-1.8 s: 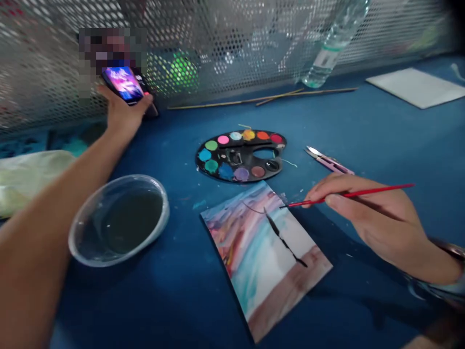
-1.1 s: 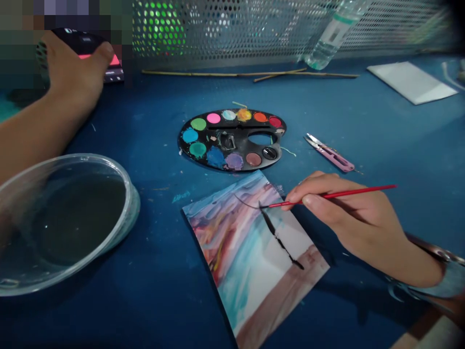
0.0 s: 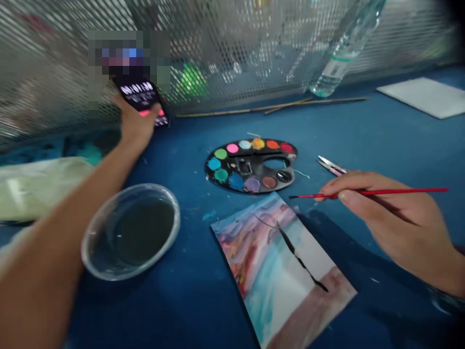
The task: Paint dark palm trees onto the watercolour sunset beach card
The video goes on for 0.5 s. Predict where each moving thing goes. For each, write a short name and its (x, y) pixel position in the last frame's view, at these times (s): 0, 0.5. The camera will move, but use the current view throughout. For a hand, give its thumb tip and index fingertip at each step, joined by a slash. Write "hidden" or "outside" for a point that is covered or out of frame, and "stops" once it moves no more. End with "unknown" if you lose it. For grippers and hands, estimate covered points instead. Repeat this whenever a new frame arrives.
red paintbrush: (369, 193) (360, 143)
right hand: (338, 193)/(325, 197) (337, 148)/(323, 156)

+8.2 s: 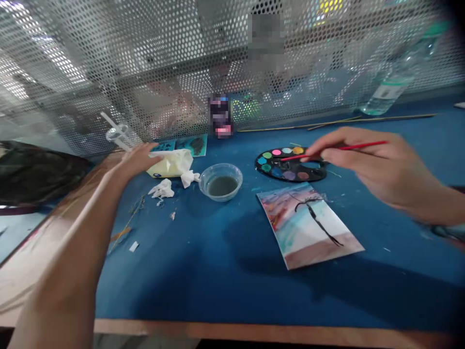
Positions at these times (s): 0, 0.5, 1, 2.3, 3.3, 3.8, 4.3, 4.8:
red paintbrush: (333, 150) (303, 162) (333, 173) (262, 171) hidden hidden hidden (342, 174)
white paper tissue: (161, 155) (140, 129) (283, 218) (230, 207) (364, 171) (393, 189) (355, 197) (334, 204)
left hand: (165, 158)/(161, 149) (144, 119)/(136, 114) (266, 194)/(256, 197) (235, 185)/(231, 184) (342, 163)/(367, 160) (374, 181)/(374, 179) (335, 200)/(324, 206) unknown
right hand: (319, 154)/(307, 160) (301, 158)/(295, 164) (308, 180)/(299, 188) (257, 166)/(257, 175) unknown

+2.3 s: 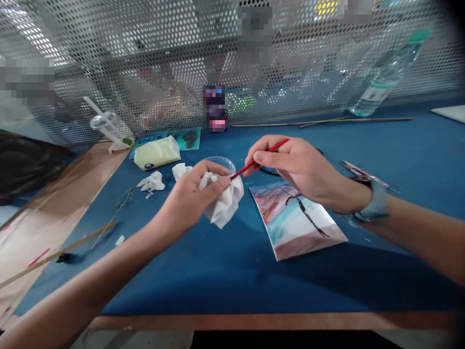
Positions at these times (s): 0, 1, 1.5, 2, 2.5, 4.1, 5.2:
red paintbrush: (256, 162) hidden hidden hidden (331, 169) stops
white paper tissue: (222, 198) (354, 162) (379, 179) (343, 189) (322, 197) (327, 208) (330, 209)
left hand: (228, 176)/(224, 175) (333, 154)/(357, 151) (362, 172)/(363, 170) (324, 191)/(314, 197) unknown

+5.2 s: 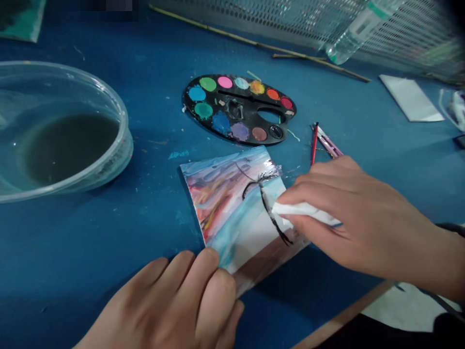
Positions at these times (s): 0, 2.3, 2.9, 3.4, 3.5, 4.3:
red paintbrush: (314, 145) (306, 150) (316, 148) (330, 145) stops
white paper tissue: (302, 212) hidden (115, 58) (304, 195) (289, 193) (279, 205)
right hand: (288, 208)/(284, 218) (305, 136)/(298, 126) unknown

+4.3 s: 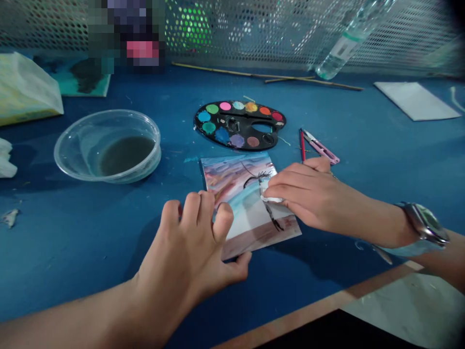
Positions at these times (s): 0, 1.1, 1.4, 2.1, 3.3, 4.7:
red paintbrush: (303, 146) (303, 146) (303, 146) (361, 95) (235, 68) (218, 89)
white paper tissue: (271, 196) (303, 228) (175, 215) outside stops
left hand: (236, 245)/(218, 212) (267, 289)/(254, 225) unknown
right hand: (284, 193)/(267, 201) (289, 239)/(289, 224) (305, 218)/(278, 209) (341, 103)/(326, 116) (229, 51)/(228, 86) (221, 81)/(214, 106)

